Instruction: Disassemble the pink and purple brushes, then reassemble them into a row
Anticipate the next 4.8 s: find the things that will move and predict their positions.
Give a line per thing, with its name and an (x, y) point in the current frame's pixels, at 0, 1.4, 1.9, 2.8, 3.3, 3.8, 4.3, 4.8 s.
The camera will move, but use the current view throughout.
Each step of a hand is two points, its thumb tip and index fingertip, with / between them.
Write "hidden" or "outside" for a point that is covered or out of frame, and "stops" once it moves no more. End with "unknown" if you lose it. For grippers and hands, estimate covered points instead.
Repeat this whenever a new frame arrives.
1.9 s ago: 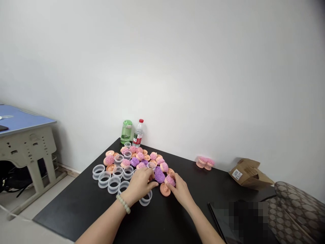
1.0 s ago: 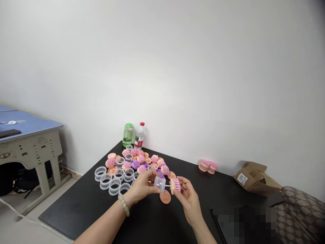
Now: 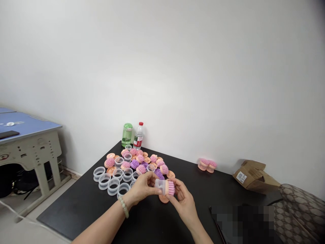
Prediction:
pink brush head: (170, 188) (170, 190) (171, 190) (171, 189) (170, 189) (165, 184) (154, 175) (153, 179)
peach round cap: (164, 198) (164, 198) (164, 198) (164, 198) (164, 198) (164, 198) (164, 195) (165, 191)
left hand: (164, 194)/(158, 182) (164, 190)/(162, 180) (163, 190)/(163, 177) (164, 191)/(164, 178) (164, 189)/(164, 180) (164, 194)/(163, 177) (162, 187)/(156, 170) (163, 189)/(158, 176)
right hand: (167, 193)/(169, 180) (165, 192)/(167, 183) (166, 191)/(167, 183) (166, 192)/(168, 182) (166, 195)/(169, 183) (170, 189)/(171, 179) (163, 201)/(161, 188) (165, 197)/(165, 178)

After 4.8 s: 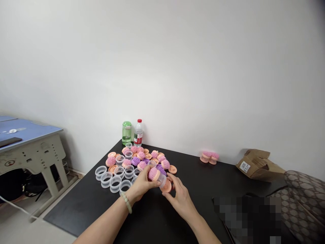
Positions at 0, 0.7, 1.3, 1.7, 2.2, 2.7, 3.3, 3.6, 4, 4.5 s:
pink brush head: (154, 175) (155, 177) (155, 177) (154, 178) (155, 179) (156, 178) (156, 180) (156, 179) (157, 180) (161, 186)
clear plastic brush cylinder: (161, 180) (163, 182) (164, 182) (163, 182) (163, 183) (165, 181) (165, 182) (164, 183) (165, 184) (169, 191)
peach round cap: (166, 186) (168, 185) (168, 184) (168, 185) (168, 185) (169, 182) (170, 183) (169, 184) (171, 185) (173, 192)
left hand: (163, 184)/(158, 171) (165, 187)/(160, 175) (167, 185)/(160, 177) (166, 183)/(163, 183) (167, 184)/(164, 182) (167, 191)/(160, 176) (167, 191)/(159, 178) (167, 188)/(160, 179) (168, 194)/(161, 179) (171, 200)/(165, 184)
right hand: (166, 191)/(166, 173) (164, 191)/(168, 178) (164, 191)/(167, 177) (168, 190)/(167, 178) (168, 192)/(167, 178) (173, 179)/(167, 177) (168, 188)/(167, 174) (168, 189)/(166, 180) (168, 191)/(169, 177) (170, 181)/(165, 188)

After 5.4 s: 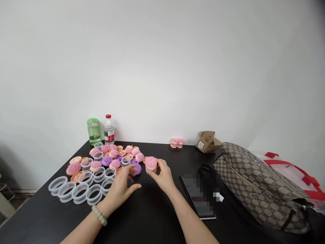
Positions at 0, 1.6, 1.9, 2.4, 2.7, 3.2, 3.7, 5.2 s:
pink brush head: (151, 163) (165, 142) stops
clear plastic brush cylinder: (151, 169) hidden hidden (164, 145) stops
purple brush head: (137, 169) (137, 169) (137, 169) (137, 169) (137, 169) (135, 174) (139, 173) (149, 164)
clear plastic brush cylinder: (108, 186) (108, 186) (108, 186) (108, 186) hidden hidden hidden (118, 182)
peach round cap: (146, 161) (146, 161) (146, 161) (145, 166) (146, 172) hidden hidden (145, 173)
peach round cap: hidden (120, 173) (120, 173) (122, 177) (122, 180) (124, 186) (121, 186) (109, 191)
left hand: (139, 183)/(136, 168) (144, 192)/(145, 194) (141, 210)/(143, 195) (132, 185)/(131, 185) (122, 177)/(126, 178) (129, 194)/(127, 177) (126, 186)/(126, 181) (121, 189)/(123, 176)
right hand: (150, 172)/(151, 164) (167, 141)/(169, 139) (157, 150)/(158, 149) (145, 170)/(143, 165) (146, 177)/(146, 176) (138, 180)/(134, 172) (139, 177)/(139, 166) (147, 165)/(153, 158)

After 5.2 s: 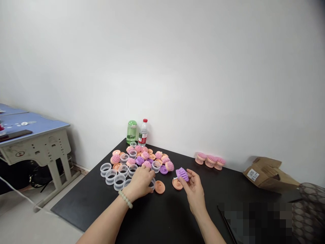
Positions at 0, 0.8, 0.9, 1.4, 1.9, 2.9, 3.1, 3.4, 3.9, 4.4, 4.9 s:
purple brush head: (182, 175) (173, 183) (173, 184) (174, 182) (174, 182) (177, 182) (178, 182) (176, 183) (176, 182) (170, 184) (160, 174)
clear plastic brush cylinder: (151, 183) (165, 183) (165, 184) (165, 181) (165, 182) (169, 181) (169, 181) (168, 181) (168, 181) (163, 184) (168, 181)
left hand: (152, 190)/(154, 179) (176, 198)/(166, 174) (176, 200)/(167, 175) (173, 190)/(172, 175) (171, 187)/(172, 175) (167, 178)/(167, 176) (172, 190)/(171, 174) (168, 180)/(167, 175) (170, 183)/(167, 176) (171, 194)/(171, 175) (169, 185)/(163, 168)
right hand: (181, 176)/(186, 170) (172, 188)/(174, 174) (172, 188)/(173, 174) (173, 187)/(176, 173) (172, 188)/(175, 174) (176, 183)/(173, 178) (176, 182)/(174, 177) (175, 183)/(173, 177) (174, 185)/(174, 175) (170, 188)/(171, 174) (176, 188)/(176, 179)

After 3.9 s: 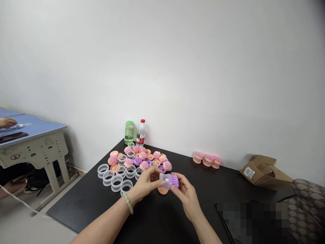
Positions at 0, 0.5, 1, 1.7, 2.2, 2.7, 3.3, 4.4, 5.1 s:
purple brush head: (173, 182) (167, 184) (157, 174) (157, 176) (159, 177) (159, 177) (159, 178) (160, 179) (162, 182)
left hand: (166, 182)/(164, 175) (168, 193)/(168, 174) (165, 185)/(160, 168) (166, 184)/(160, 173) (165, 181)/(162, 173) (165, 180)/(162, 175) (165, 179)/(161, 178) (168, 192)/(161, 174) (168, 192)/(162, 176)
right hand: (171, 184)/(171, 175) (167, 188)/(168, 173) (174, 188)/(173, 179) (171, 187)/(171, 171) (168, 187)/(171, 176) (169, 189)/(170, 173) (169, 188)/(168, 176) (168, 186)/(168, 177) (166, 190)/(165, 175)

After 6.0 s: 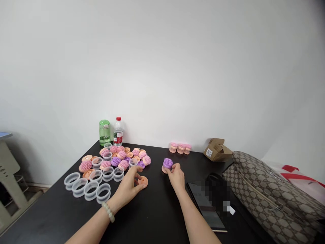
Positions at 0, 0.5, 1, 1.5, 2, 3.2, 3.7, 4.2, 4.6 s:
purple brush head: (168, 163) (168, 155) (166, 145) stops
clear plastic brush cylinder: (166, 167) (167, 159) (165, 148) stops
peach round cap: (165, 170) (166, 161) (164, 150) stops
pink brush head: (146, 161) (146, 161) (146, 161) (146, 161) (151, 166) (153, 167) (148, 172) (149, 173) (147, 176)
clear plastic brush cylinder: (118, 174) (118, 174) (118, 174) (118, 174) (118, 174) (138, 172) (139, 175) (140, 175) (139, 178)
left hand: (144, 183)/(144, 171) (143, 186)/(144, 172) (141, 185)/(143, 171) (127, 165)/(125, 160) (138, 183)/(142, 174) (141, 175)/(139, 166) (144, 178)/(141, 169) (143, 175)/(141, 172) (139, 168)/(139, 179)
right hand: (167, 168)/(169, 168) (165, 167)/(166, 161) (162, 154)/(164, 150) (146, 162)/(147, 154) (149, 167)/(153, 165) (153, 168)/(155, 161) (147, 176)/(150, 164) (147, 177)/(150, 164) (146, 182)/(147, 166)

